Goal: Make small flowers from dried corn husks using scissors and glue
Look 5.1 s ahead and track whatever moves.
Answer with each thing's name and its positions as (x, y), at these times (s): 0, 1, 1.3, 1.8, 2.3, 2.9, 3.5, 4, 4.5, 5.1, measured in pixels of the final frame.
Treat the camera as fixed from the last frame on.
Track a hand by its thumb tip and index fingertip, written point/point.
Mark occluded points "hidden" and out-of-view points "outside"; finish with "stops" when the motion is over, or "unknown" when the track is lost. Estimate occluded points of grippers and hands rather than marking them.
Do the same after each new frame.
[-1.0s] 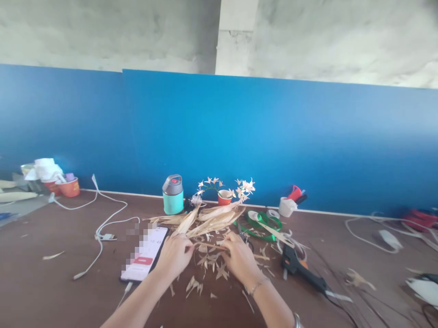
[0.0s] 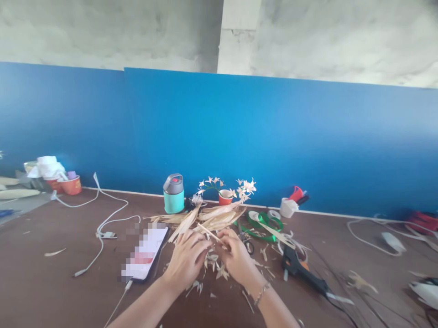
thin wooden stick: (212, 235) (206, 241) (204, 239) (203, 236) (204, 239) (219, 233) (212, 242) (217, 231) (220, 226) (203, 239)
small corn husk petal cutout: hidden hidden hidden hidden hidden hidden hidden (206, 236) (208, 240) (206, 245)
left hand: (206, 248)/(213, 245) (205, 239)/(205, 245) (205, 241)/(205, 246) (203, 241)/(199, 249) (206, 242)/(204, 247) (199, 245)/(199, 251) (190, 249)/(191, 254) (196, 244)/(204, 239) (204, 241)/(206, 246) (205, 243)/(205, 247)
right hand: (218, 245)/(218, 252) (211, 250)/(207, 233) (210, 251)/(203, 239) (222, 256)/(207, 231) (210, 252)/(203, 238) (227, 242)/(222, 240) (224, 250)/(220, 254) (218, 249)/(219, 252) (222, 233)/(213, 236) (211, 249)/(202, 240)

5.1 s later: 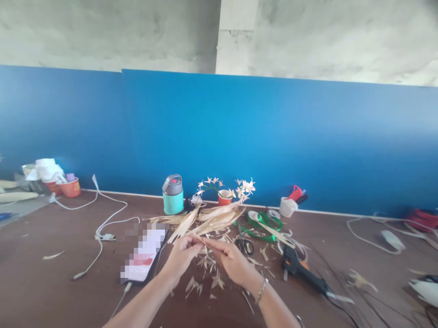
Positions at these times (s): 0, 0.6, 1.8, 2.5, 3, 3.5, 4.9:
thin wooden stick: (202, 240) (223, 225) (207, 245) (210, 240) (212, 230) (203, 237) (199, 234)
left hand: (204, 244)/(204, 248) (201, 242)/(200, 247) (187, 251)/(192, 254) (195, 248)/(200, 244) (201, 241)/(204, 246) (203, 238)/(203, 243) (202, 237)/(198, 247)
right hand: (210, 250)/(201, 240) (228, 244)/(217, 226) (217, 250)/(215, 255) (219, 250)/(215, 252) (218, 242)/(214, 241) (208, 246)/(201, 233) (219, 260)/(200, 234)

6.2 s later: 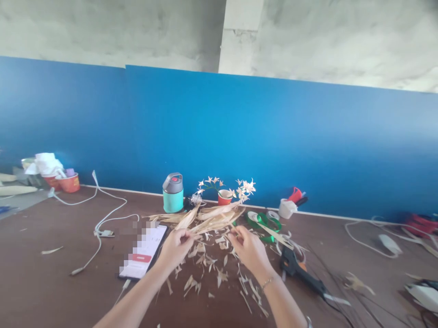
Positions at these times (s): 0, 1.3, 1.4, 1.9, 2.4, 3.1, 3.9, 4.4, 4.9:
thin wooden stick: (233, 229) (216, 242) (216, 239) (205, 242) (205, 238) (227, 220) (218, 225) (204, 237) (202, 245)
small corn husk petal cutout: hidden (212, 255) (211, 252) (207, 246) (207, 244) (206, 238) (213, 241) (204, 242) (204, 251)
left hand: (193, 238)/(192, 245) (206, 250)/(212, 252) (207, 248)/(210, 251) (207, 244)/(207, 248) (206, 242)/(206, 247) (206, 241)/(204, 249) (205, 244)/(208, 248) (204, 237)/(203, 244) (204, 242)/(207, 247)
right hand: (236, 237)/(231, 233) (214, 257)/(219, 262) (215, 249)/(216, 256) (212, 252)/(204, 241) (210, 248)/(203, 238) (228, 235)/(223, 224) (220, 234)/(218, 246) (210, 247)/(203, 238) (210, 251)/(203, 235)

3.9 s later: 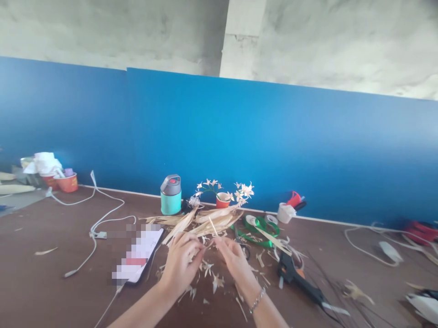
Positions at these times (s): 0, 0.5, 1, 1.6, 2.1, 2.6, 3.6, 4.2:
thin wooden stick: (214, 229) (200, 240) (197, 249) (201, 240) (216, 229) (197, 239) (210, 235) (253, 265)
small corn husk petal cutout: (209, 244) (200, 245) (199, 254) (203, 248) (202, 242) (199, 245) (201, 245) hidden
left hand: (201, 247)/(204, 252) (200, 240)/(199, 248) (200, 245)/(203, 250) (203, 245)/(204, 253) (201, 245)/(198, 256) (201, 246)/(198, 254) (196, 246)/(199, 251) (188, 251)/(190, 251)
right hand: (217, 238)/(214, 249) (205, 251)/(200, 241) (205, 255)/(199, 239) (206, 248)/(198, 244) (219, 244)/(213, 231) (206, 253)/(197, 241) (216, 251)/(210, 241) (222, 250)/(213, 247)

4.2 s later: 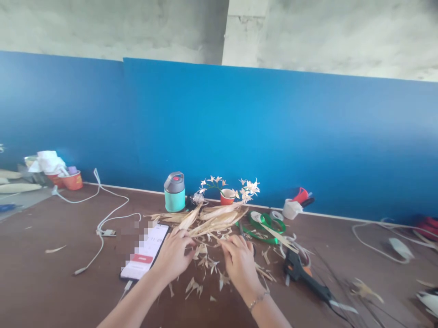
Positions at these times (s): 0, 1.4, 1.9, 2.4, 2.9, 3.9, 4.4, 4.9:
small corn husk flower piece: hidden hidden hidden hidden hidden hidden (197, 235) (217, 241)
left hand: (194, 248)/(195, 248) (191, 245)/(195, 248) (216, 249)/(224, 255) (207, 259)/(217, 264) (212, 264)/(212, 271) (192, 246)/(194, 252) (195, 236)/(197, 244) (209, 247)/(214, 242)
right hand: (228, 247)/(218, 245) (236, 249)/(226, 249) (253, 246)/(243, 241) (279, 250)/(276, 257) (279, 239)/(278, 236) (225, 254)/(221, 254) (227, 252)/(223, 257) (225, 247)/(223, 251)

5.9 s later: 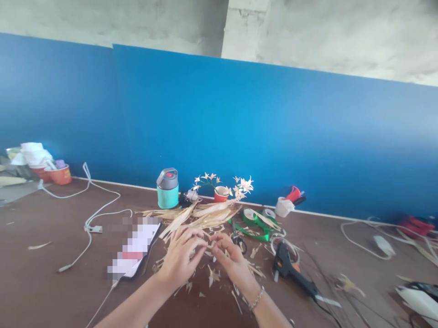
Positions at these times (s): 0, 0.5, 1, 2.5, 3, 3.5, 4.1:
black and orange hot glue gun: (289, 268) (289, 268) (289, 268) (274, 224) (230, 222) (236, 222) (280, 258)
small corn husk flower piece: (209, 243) (209, 243) (209, 242) (212, 233) (214, 238) (209, 239) hidden
left hand: (202, 246)/(205, 248) (204, 247)/(206, 250) (203, 245)/(206, 248) (209, 232)/(208, 240) (210, 241)/(209, 242) (205, 240)/(205, 244) (203, 255)/(205, 260)
right hand: (214, 247)/(214, 254) (217, 248)/(213, 250) (218, 248)/(215, 247) (259, 227)/(264, 224) (216, 233)/(219, 230) (231, 231)/(231, 227) (290, 273)/(286, 256)

